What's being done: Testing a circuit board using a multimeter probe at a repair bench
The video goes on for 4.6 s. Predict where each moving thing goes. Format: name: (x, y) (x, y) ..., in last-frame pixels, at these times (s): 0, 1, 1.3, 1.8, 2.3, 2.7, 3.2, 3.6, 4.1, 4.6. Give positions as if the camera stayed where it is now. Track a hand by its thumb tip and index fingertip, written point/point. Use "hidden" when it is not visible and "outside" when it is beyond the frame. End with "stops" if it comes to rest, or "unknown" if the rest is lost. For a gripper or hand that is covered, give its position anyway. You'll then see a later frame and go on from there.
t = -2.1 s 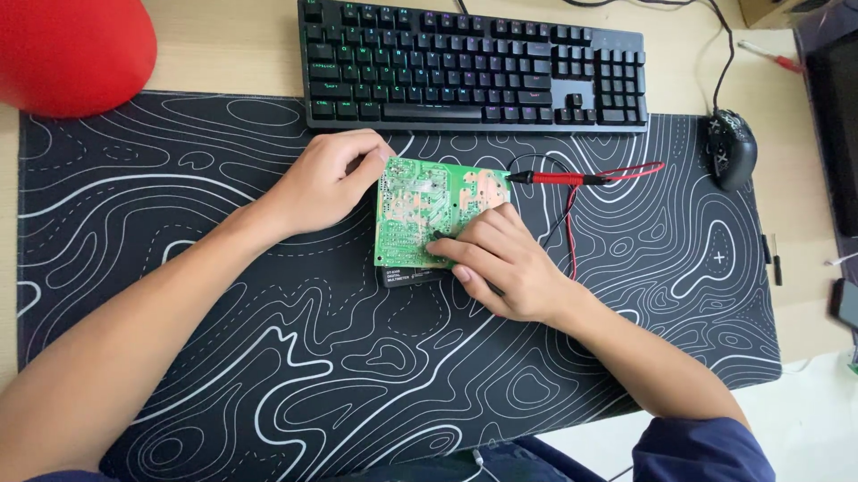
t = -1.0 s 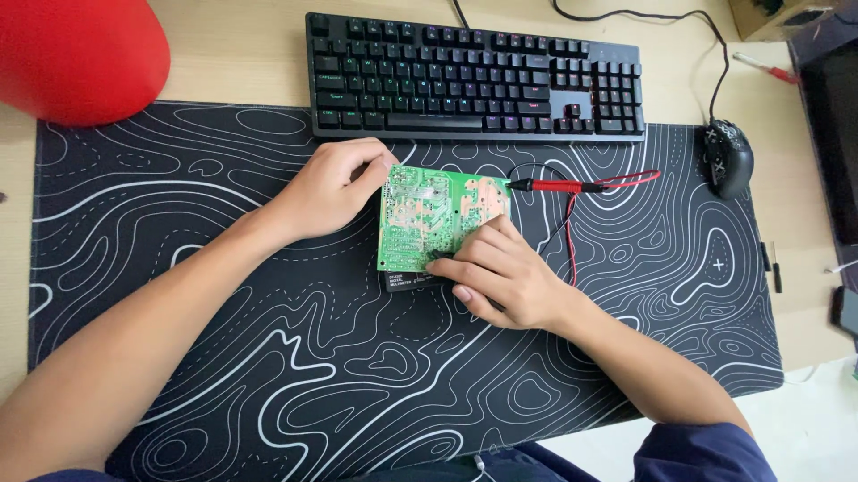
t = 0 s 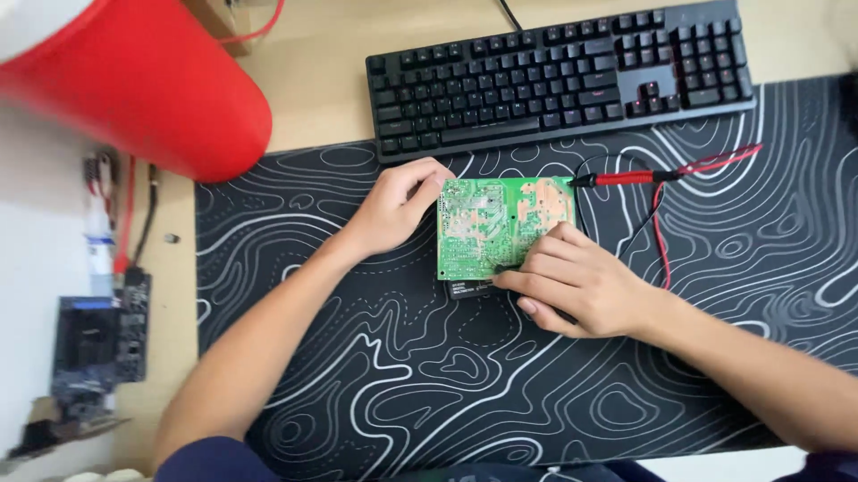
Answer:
black multimeter probe: (539, 297) (568, 297) (575, 292) (606, 273) (588, 288) (617, 251) (605, 259) (606, 260) (602, 258) (596, 304)
left hand: (441, 177)/(449, 197) (436, 175)/(444, 201) (437, 176)/(445, 202) (437, 174)/(444, 201) (437, 173)/(446, 200) (437, 175)/(448, 199) (438, 175)/(449, 199) (437, 173)/(450, 195) (443, 174)/(466, 184) (449, 187)/(465, 198)
right hand: (522, 301)/(498, 283) (535, 293)/(527, 291) (539, 284)/(534, 287) (570, 264)/(571, 286) (553, 275)/(549, 297) (579, 239)/(573, 271) (570, 237)/(556, 265) (571, 241)/(559, 264) (566, 244)/(547, 255) (555, 308)/(566, 322)

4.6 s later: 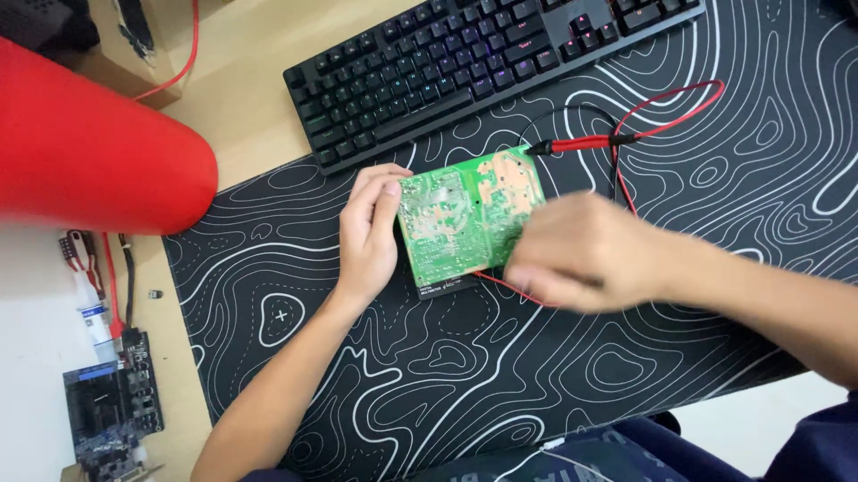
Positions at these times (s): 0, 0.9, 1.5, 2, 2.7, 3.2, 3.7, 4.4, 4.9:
black multimeter probe: (558, 273) (528, 301) (585, 156) (560, 162) (554, 160) (522, 147) (526, 161) (527, 163) (527, 186)
right hand: (513, 287)/(534, 297) (491, 302)/(492, 298) (545, 156)/(556, 156) (538, 162)/(533, 161) (532, 165)/(527, 152) (496, 150)/(506, 149) (502, 161)/(497, 163) (504, 159)/(510, 161) (498, 182)/(517, 186)

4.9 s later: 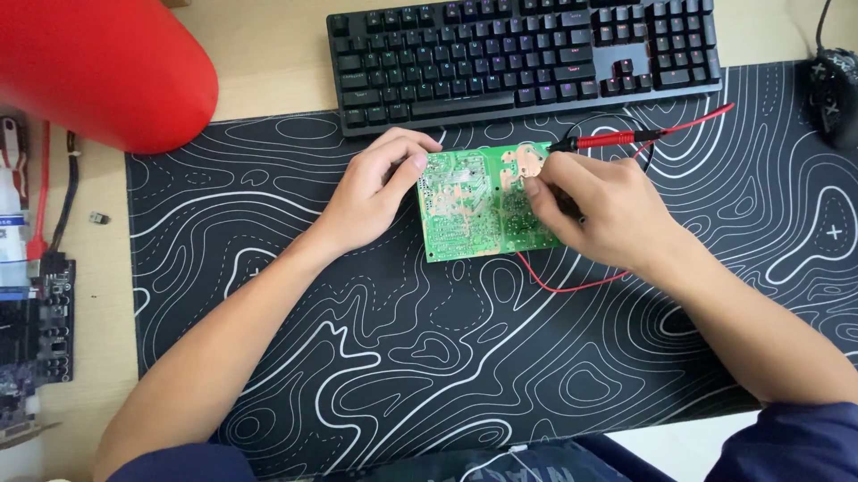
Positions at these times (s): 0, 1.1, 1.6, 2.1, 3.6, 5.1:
black multimeter probe: (556, 197) (543, 254) (489, 245) (447, 257) (445, 239) (455, 228)
left hand: (420, 155)/(428, 174) (448, 203)/(442, 165) (487, 247)/(481, 233) (467, 241)/(470, 234) (468, 234)/(471, 228) (471, 227)/(472, 214)
right hand: (530, 186)/(545, 195) (511, 257)/(505, 247) (568, 223)/(561, 193) (826, 97)/outside (821, 99)/outside (688, 161)/(698, 137)

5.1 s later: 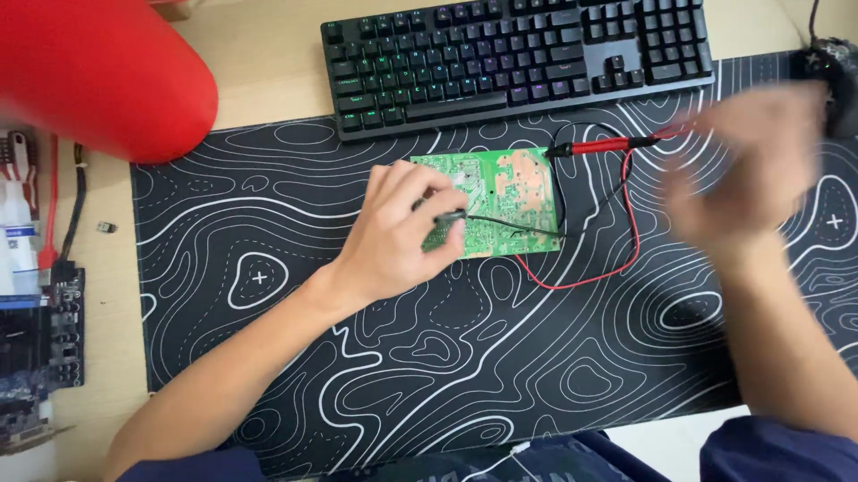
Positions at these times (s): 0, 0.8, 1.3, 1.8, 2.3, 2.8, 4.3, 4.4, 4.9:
black multimeter probe: (444, 220) (555, 231) (560, 233) (560, 230) (559, 227) (575, 206) (555, 214) stops
left hand: (459, 219)/(460, 206) (449, 270)/(425, 142) (438, 277)/(422, 143) (441, 276)/(424, 150) (396, 176)/(410, 223) (428, 204)/(435, 231) (428, 218)/(425, 247) stops
right hand: (673, 145)/(682, 120) (538, 232)/(529, 222) (544, 230)/(532, 223) (541, 227)/(523, 221) (539, 222)/(525, 219) (560, 193)/(548, 208) (543, 207)/(517, 208) (543, 207)/(518, 209) (542, 215)/(515, 211)

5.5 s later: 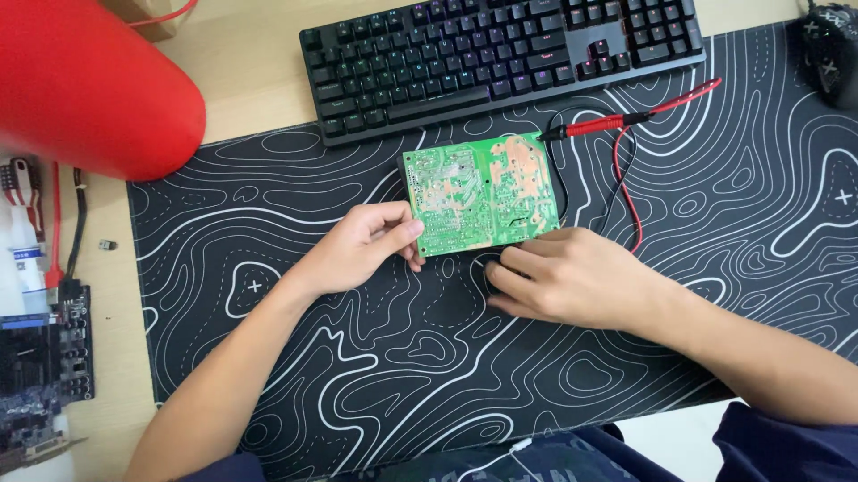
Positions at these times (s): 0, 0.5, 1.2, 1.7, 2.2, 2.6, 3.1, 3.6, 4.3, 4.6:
black multimeter probe: (526, 277) (533, 285) (516, 262) (499, 262) (497, 260) (502, 257) (505, 255) (509, 253) (522, 253) (525, 252)
right hand: (493, 292)/(502, 281) (517, 290)/(525, 290) (502, 276)/(478, 262) (495, 271)/(468, 255) (494, 270)/(470, 251) (496, 268)/(471, 248) (495, 267)/(471, 247) (499, 264)/(477, 246) (509, 261)/(488, 245) (512, 261)/(491, 246)

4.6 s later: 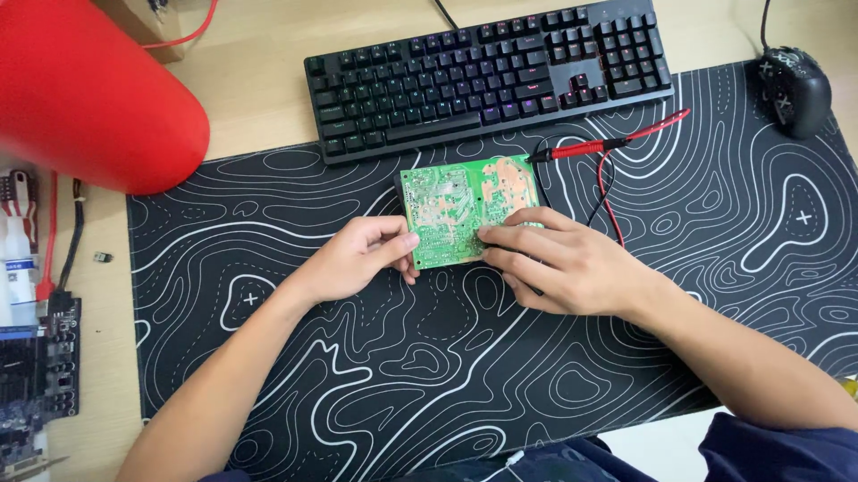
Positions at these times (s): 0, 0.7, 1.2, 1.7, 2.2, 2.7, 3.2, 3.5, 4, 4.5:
black multimeter probe: (515, 265) (523, 265) (527, 264) (532, 264) stops
right hand: (503, 273)/(483, 259) (510, 269)/(496, 258) (513, 266)/(504, 257) (516, 264)/(508, 255) (518, 264)/(508, 254) stops

